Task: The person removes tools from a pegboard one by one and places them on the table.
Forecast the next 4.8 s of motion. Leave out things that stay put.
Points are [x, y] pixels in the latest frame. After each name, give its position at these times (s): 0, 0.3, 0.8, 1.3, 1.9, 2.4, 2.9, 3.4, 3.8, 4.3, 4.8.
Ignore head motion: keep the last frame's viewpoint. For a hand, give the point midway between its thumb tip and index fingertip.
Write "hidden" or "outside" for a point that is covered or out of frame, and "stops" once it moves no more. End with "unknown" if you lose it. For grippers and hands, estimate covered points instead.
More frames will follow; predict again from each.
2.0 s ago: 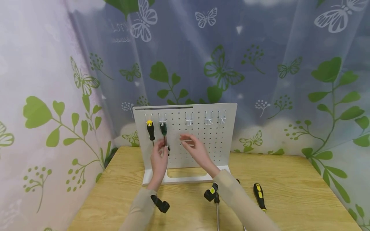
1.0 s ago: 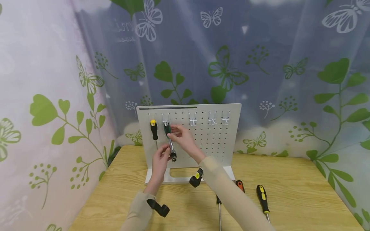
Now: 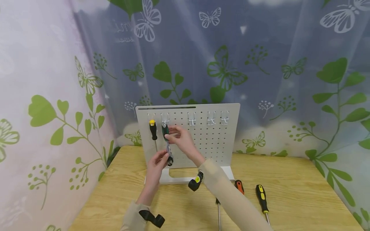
green-handled ratchet wrench: [168, 142] [168, 145] [177, 152] [188, 166] [196, 184] [200, 193] [201, 199] [201, 202] stops
left hand: [170, 150] [170, 152] [177, 159] [189, 172] [196, 190] [199, 201] [200, 205] [200, 208] [199, 208] stops
right hand: [167, 131] [168, 132] [177, 139] [189, 151] [195, 166] [199, 175] [201, 180] [200, 183] stops

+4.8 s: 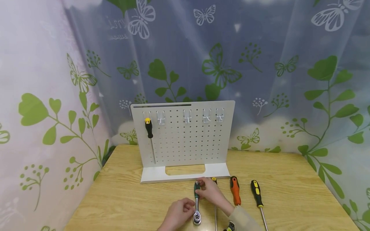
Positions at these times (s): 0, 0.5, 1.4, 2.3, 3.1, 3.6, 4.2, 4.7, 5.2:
black screwdriver with yellow cap: [151, 139] [151, 139] [151, 139] [151, 139] [151, 141] [151, 141] [150, 143] [151, 145] [152, 146]
left hand: [195, 202] [193, 197] [174, 167] [154, 149] [156, 152] [156, 153] [155, 155] [156, 159] [157, 160]
right hand: [196, 182] [197, 178] [193, 155] [175, 137] [155, 129] [152, 129] stops

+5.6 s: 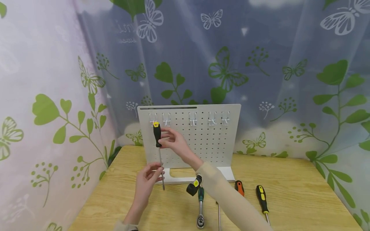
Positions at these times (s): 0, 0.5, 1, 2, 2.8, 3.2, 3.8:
black screwdriver with yellow cap: [160, 149] [167, 157] [175, 171] [183, 199] [182, 205] stops
left hand: [163, 164] [169, 171] [175, 183] [183, 213] [181, 219] stops
right hand: [161, 134] [169, 140] [178, 151] [186, 175] [184, 183] stops

